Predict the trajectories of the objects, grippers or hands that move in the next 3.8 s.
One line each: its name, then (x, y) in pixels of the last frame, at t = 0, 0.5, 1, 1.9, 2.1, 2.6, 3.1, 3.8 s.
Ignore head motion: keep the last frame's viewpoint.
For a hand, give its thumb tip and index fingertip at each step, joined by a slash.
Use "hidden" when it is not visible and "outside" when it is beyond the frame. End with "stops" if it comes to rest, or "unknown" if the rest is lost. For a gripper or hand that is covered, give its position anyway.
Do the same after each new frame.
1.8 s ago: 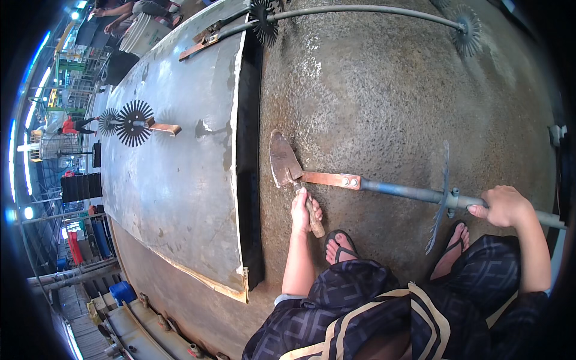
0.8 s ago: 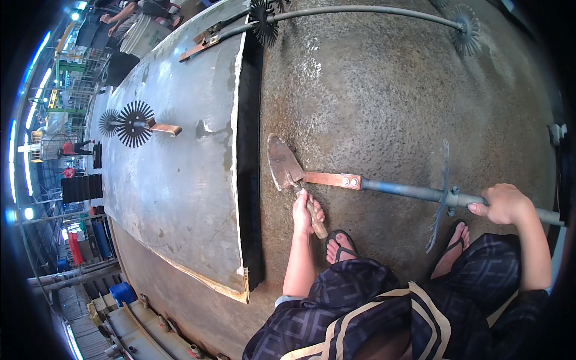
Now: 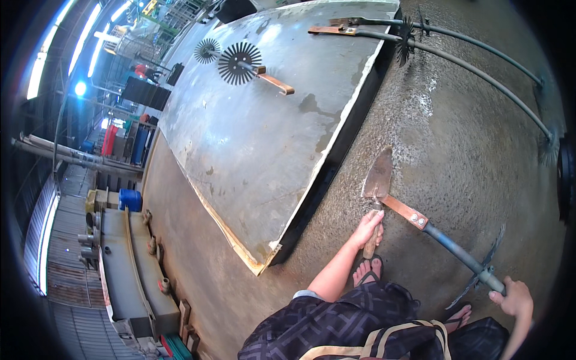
left hand: (382, 212)/(380, 220) (373, 206)/(373, 210) (377, 214)/(376, 220) (377, 216)/(376, 224) (376, 216)/(377, 224) (381, 218)/(380, 226) (378, 218)/(375, 224) (376, 212)/(371, 218)

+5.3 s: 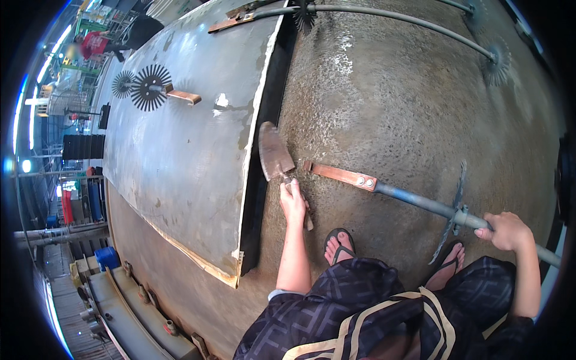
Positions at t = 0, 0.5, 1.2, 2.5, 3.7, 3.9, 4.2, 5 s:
metal trowel with wooden handle: (279, 164) (294, 162) (296, 162) (296, 161) (313, 169) (328, 173) (329, 173) (346, 181)
left hand: (294, 181)/(295, 188) (304, 182)/(293, 181) (306, 182)/(297, 182) (304, 182)/(294, 181) (324, 199)/(313, 195) (333, 204)/(325, 202) (332, 205)/(326, 203) (342, 213)/(338, 210)
right hand: (478, 234)/(490, 229) (480, 234)/(491, 227) (481, 234)/(491, 228) (480, 234)/(491, 228) (480, 242)/(495, 240) (480, 242)/(496, 241) (482, 242)/(498, 240) (480, 238)/(493, 227)

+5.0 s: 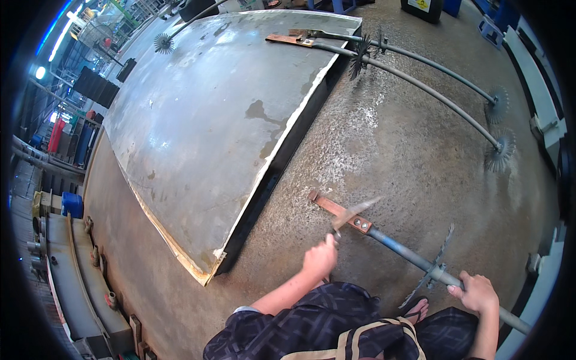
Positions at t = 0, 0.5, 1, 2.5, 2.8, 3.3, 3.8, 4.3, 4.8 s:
metal trowel with wooden handle: (342, 219) (334, 215) (325, 208) (281, 207) (302, 203) (310, 192) (308, 190) (306, 189) (305, 187)
metal rod with spiked discs and copper hook: (426, 265) (426, 264) (426, 265) (432, 257) (436, 256) stops
left hand: (331, 245)/(326, 242) (328, 241)/(323, 238) (324, 236)/(319, 235) (299, 226)/(292, 227) (315, 224)/(308, 222) (320, 212)/(313, 210) (321, 208)/(316, 209) stops
right hand: (450, 290)/(463, 284) (451, 290)/(463, 285) (451, 292)/(465, 289) (461, 269)/(466, 289) (463, 264)/(467, 285) (464, 263)/(470, 281) (463, 266)/(468, 285) (457, 264)/(464, 281) (456, 265)/(462, 281)

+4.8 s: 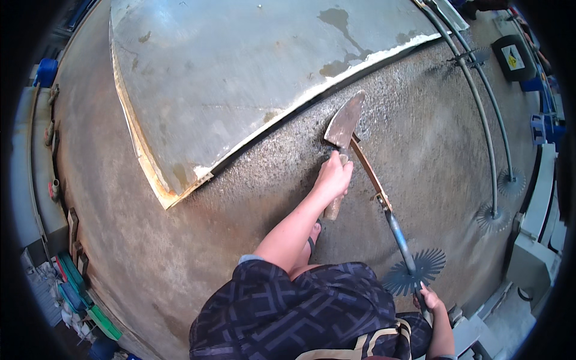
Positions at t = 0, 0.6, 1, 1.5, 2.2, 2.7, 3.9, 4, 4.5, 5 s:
metal trowel with wooden handle: (341, 134) (339, 131) (350, 130) (361, 129) (349, 120) (343, 114) (333, 118) stops
metal rod with spiked discs and copper hook: (409, 262) (413, 261) (412, 262) (416, 259) (412, 260) (405, 258) stops
left hand: (351, 164)/(342, 162) (350, 162)/(339, 157) (350, 162)/(339, 151) (349, 158)/(344, 149) (337, 151)/(330, 138) (345, 140)/(338, 141) (337, 147)/(327, 142) (338, 149)/(326, 142) (339, 148)/(332, 149) (339, 148)/(333, 148)

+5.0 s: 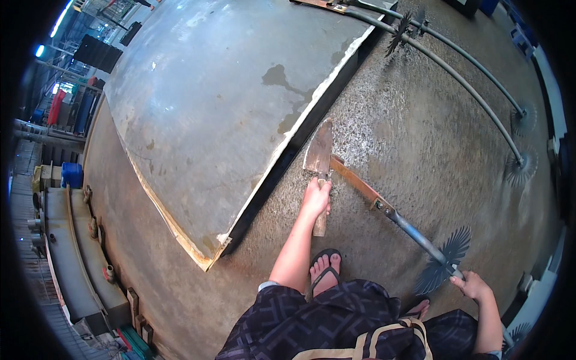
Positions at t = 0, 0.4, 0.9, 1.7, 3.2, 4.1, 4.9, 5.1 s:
metal trowel with wooden handle: (318, 159) (319, 160) (320, 160) (321, 164) (316, 160) (318, 162) (350, 173) (343, 172)
left hand: (330, 183)/(327, 184) (328, 183)/(325, 185) (329, 182)/(325, 184) (329, 185)/(321, 184) (329, 183)/(322, 183) (327, 184)/(320, 184) (347, 202)/(341, 199) (340, 200)/(333, 196)

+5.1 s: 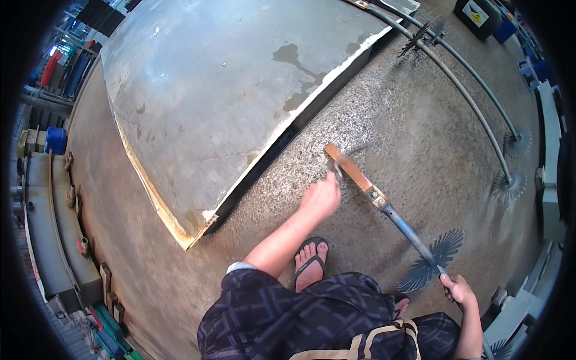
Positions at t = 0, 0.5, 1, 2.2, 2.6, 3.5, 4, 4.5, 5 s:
metal trowel with wooden handle: (341, 159) (336, 156) (311, 148) (336, 149) (339, 149) (338, 151) stops
metal rod with spiked discs and copper hook: (427, 254) (426, 252) (428, 251) (440, 262) stops
left hand: (335, 187)/(327, 182) (330, 183)/(324, 180) (315, 175)/(305, 164) (333, 165)/(326, 167) (334, 165)/(328, 170) (332, 169)/(324, 173) (333, 168)/(324, 171) (330, 172)/(323, 177) (329, 171)/(322, 174)
right hand: (442, 276)/(447, 291) (442, 275)/(448, 291) (446, 275)/(450, 289) (453, 282)/(463, 290) stops

